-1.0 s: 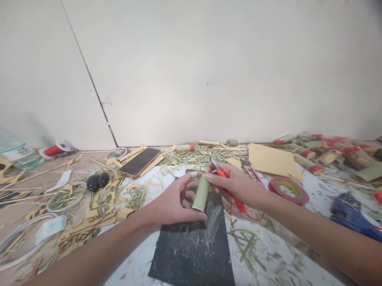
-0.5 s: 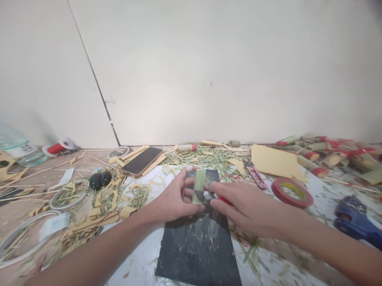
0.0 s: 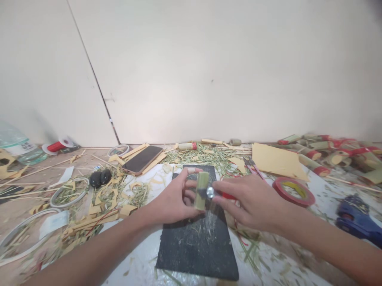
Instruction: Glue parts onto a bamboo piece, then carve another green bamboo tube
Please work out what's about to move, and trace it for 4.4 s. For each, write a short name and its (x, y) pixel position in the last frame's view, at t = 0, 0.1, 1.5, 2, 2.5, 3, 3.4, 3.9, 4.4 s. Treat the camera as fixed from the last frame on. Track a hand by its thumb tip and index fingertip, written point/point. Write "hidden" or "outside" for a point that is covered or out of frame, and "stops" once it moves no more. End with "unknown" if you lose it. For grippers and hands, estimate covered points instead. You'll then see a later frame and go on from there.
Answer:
short green bamboo tube: (202, 191) (206, 201) (201, 194) (200, 189) (200, 193) (198, 190) (199, 189) (200, 193) (200, 188)
red-handled utility knife: (227, 196) (238, 174) (234, 177) (222, 207) (232, 186) (222, 206) (237, 177) (230, 183) (225, 200)
left hand: (209, 216)/(205, 180) (208, 222)/(207, 183) (206, 215)/(203, 182) (204, 212)/(204, 177) (206, 213)/(204, 180) (203, 211)/(202, 179) (207, 209)/(202, 174) (209, 213)/(206, 175) (209, 211)/(205, 174)
right hand: (218, 192)/(225, 196) (224, 177)/(228, 180) (222, 176)/(224, 177) (212, 212)/(222, 214) (220, 187)/(224, 189) (214, 205)/(223, 208) (222, 177)/(225, 178) (219, 184)/(223, 186) (215, 198)/(222, 202)

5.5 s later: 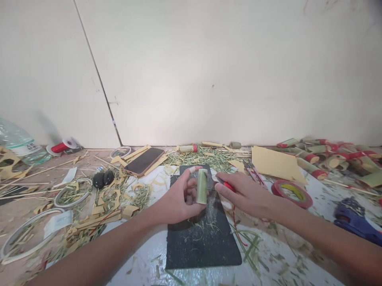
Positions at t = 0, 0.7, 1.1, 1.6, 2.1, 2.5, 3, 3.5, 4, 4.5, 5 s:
short green bamboo tube: (202, 187) (205, 192) (203, 188) (202, 191) (204, 196) (201, 190) (201, 191) (200, 190) (202, 193) (206, 199) (201, 188)
red-handled utility knife: (229, 188) (237, 174) (225, 204) (227, 197) (240, 177) (225, 205) (230, 190) (228, 187) (232, 179) (230, 180) (224, 205)
left hand: (209, 204)/(205, 172) (211, 210)/(208, 175) (209, 204)/(206, 170) (205, 208)/(205, 175) (206, 214)/(207, 182) (205, 208)/(205, 178) (206, 206)/(205, 175) (202, 207)/(203, 176) (201, 210)/(205, 177) (204, 217)/(210, 180) (201, 209)/(202, 173)
right hand: (212, 184)/(223, 192) (224, 175)/(234, 182) (212, 205)/(221, 208) (217, 195)/(227, 199) (224, 178)/(234, 184) (213, 208)/(224, 210) (219, 188)/(229, 194) (215, 190)/(225, 192) (214, 175)/(218, 176) (212, 179)/(212, 183) (214, 207)/(225, 211)

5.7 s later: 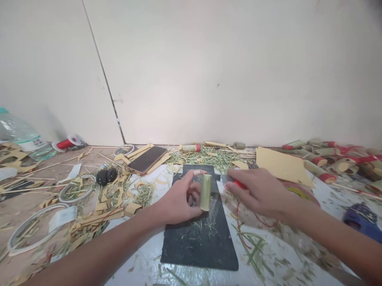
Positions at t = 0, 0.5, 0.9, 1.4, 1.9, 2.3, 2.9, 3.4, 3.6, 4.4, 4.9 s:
short green bamboo tube: (205, 193) (205, 191) (206, 193) (207, 192) (204, 189) (207, 193) (208, 195) (199, 181) (199, 187) (200, 185) (199, 189)
red-handled utility knife: (239, 184) (229, 205) (236, 191) (244, 177) (228, 203) (245, 170) (229, 185) (238, 200) (234, 209) (233, 205) (229, 211)
left hand: (203, 212)/(208, 177) (205, 210)/(207, 176) (207, 209)/(209, 174) (212, 209)/(210, 175) (212, 210)/(208, 173) (210, 207)/(211, 176) (215, 208)/(221, 188) (205, 200)/(209, 169) (218, 200)/(214, 188) (215, 192)/(204, 195) (220, 204)/(215, 200)
right hand: (226, 183)/(237, 189) (219, 203)/(229, 206) (224, 189)/(235, 193) (228, 174)/(236, 179) (217, 205)/(227, 209) (227, 169)/(233, 174) (219, 186)/(219, 186) (218, 192)/(223, 199) (216, 195)/(223, 210) (215, 186)/(227, 206) (209, 196)/(227, 216)

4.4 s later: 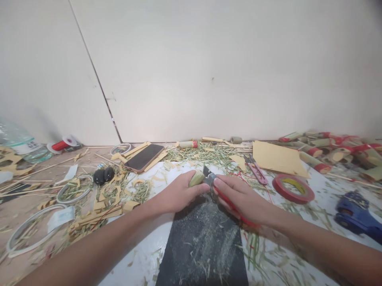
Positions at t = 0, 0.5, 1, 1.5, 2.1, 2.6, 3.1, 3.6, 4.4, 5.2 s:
short green bamboo tube: (196, 180) (195, 184) (194, 180) (195, 183) (195, 184) (196, 182) (194, 181) (195, 180) (194, 178) (205, 190)
red-handled utility knife: (228, 198) (224, 204) (227, 199) (225, 201) (224, 202) (225, 201) (227, 195) (227, 195) (231, 181) (227, 178)
left hand: (211, 186)/(201, 190) (215, 198)/(211, 194) (213, 188)/(197, 194) (214, 193)/(208, 190) (213, 191)/(197, 191) (213, 190)/(195, 190) (210, 186)/(194, 188) (209, 184)/(193, 187) (205, 190)/(200, 166) (215, 214)/(209, 169)
right hand: (210, 180)/(223, 200) (204, 191)/(222, 209) (209, 182)/(223, 201) (206, 187)/(220, 206) (207, 189)/(224, 207) (208, 187)/(225, 206) (210, 180)/(226, 199) (211, 176)/(225, 196) (214, 174)/(224, 180) (208, 178)/(210, 169)

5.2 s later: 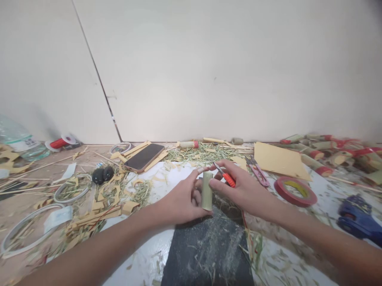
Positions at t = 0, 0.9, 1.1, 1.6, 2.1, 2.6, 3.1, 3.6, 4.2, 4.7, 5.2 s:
short green bamboo tube: (207, 191) (203, 186) (203, 186) (203, 184) (204, 186) (205, 191) (206, 193) (205, 190) (202, 183) (203, 185) (200, 182)
red-handled utility knife: (229, 180) (227, 204) (228, 201) (227, 201) (228, 204) (242, 179) (251, 167) (235, 187) (231, 199) (231, 199) (229, 203)
left hand: (217, 216)/(211, 170) (215, 209)/(206, 170) (214, 213)/(209, 173) (213, 207)/(206, 169) (213, 207)/(206, 169) (211, 211)/(208, 171) (212, 214)/(210, 175) (212, 209)/(210, 171) (212, 208)/(202, 167) (211, 210)/(203, 167) (210, 205)/(201, 165)
right hand: (210, 179)/(212, 171) (215, 207)/(225, 210) (219, 195)/(229, 199) (216, 202)/(223, 206) (217, 204)/(221, 206) (226, 178)/(235, 183) (232, 168)/(243, 176) (221, 190)/(233, 193) (218, 200)/(230, 206) (219, 199)/(229, 202) (218, 207)/(229, 209)

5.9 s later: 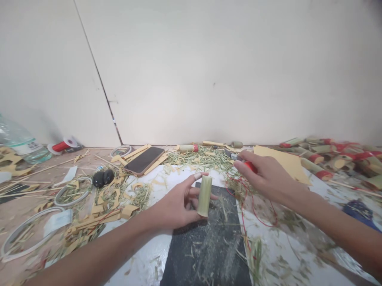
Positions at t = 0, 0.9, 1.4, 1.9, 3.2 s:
short green bamboo tube: (204, 197) (197, 176) (199, 177) (201, 181) (202, 181)
red-handled utility knife: (248, 165) (227, 190) (222, 192) (223, 199) (222, 198)
left hand: (211, 219)/(208, 177) (198, 176)/(200, 178) (204, 185)/(207, 182) (212, 197)/(210, 191) (214, 195)/(210, 192)
right hand: (232, 163)/(243, 171) (209, 187)/(225, 197) (210, 189)/(220, 199) (211, 198)/(221, 203) (211, 199)/(220, 201)

